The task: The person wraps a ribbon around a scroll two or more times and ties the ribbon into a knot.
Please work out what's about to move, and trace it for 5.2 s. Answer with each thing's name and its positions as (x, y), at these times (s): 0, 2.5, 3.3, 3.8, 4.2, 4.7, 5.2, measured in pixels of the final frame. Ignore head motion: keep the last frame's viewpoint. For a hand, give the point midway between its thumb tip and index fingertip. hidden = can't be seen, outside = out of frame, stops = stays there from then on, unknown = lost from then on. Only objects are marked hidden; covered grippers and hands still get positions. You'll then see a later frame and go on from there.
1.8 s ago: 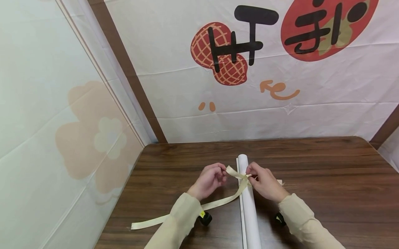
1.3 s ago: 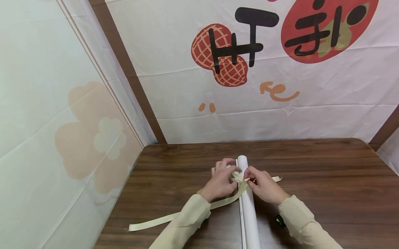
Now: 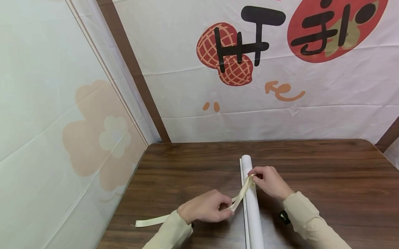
right hand: (242, 176) (241, 174) (240, 174) (237, 176) (237, 177) (241, 183) (242, 191)

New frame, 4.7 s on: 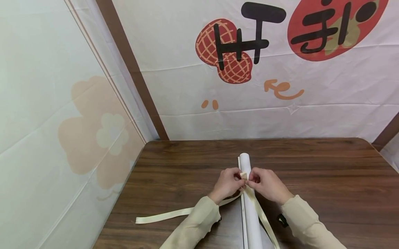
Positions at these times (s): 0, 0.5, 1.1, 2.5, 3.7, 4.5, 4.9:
left hand: (237, 180) (236, 179) (236, 180) (234, 179) (228, 179) (223, 179) (219, 178)
right hand: (240, 182) (241, 190) (240, 183) (239, 179) (250, 179) (257, 180) (258, 181)

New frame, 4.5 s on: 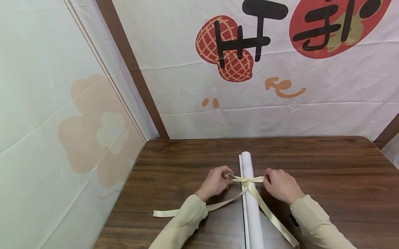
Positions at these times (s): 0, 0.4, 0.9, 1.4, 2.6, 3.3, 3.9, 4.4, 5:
left hand: (224, 178) (220, 177) (223, 172) (222, 173) (217, 173) (220, 174) (216, 174) (215, 174) (212, 175)
right hand: (258, 179) (258, 180) (250, 180) (254, 183) (262, 182) (251, 178) (249, 184) stops

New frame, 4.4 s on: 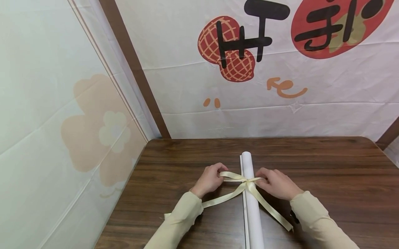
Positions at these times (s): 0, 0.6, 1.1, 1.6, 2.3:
left hand: (217, 174) (213, 174) (211, 178) (211, 176) (210, 181)
right hand: (248, 180) (250, 182) (254, 183) (256, 184) (257, 186)

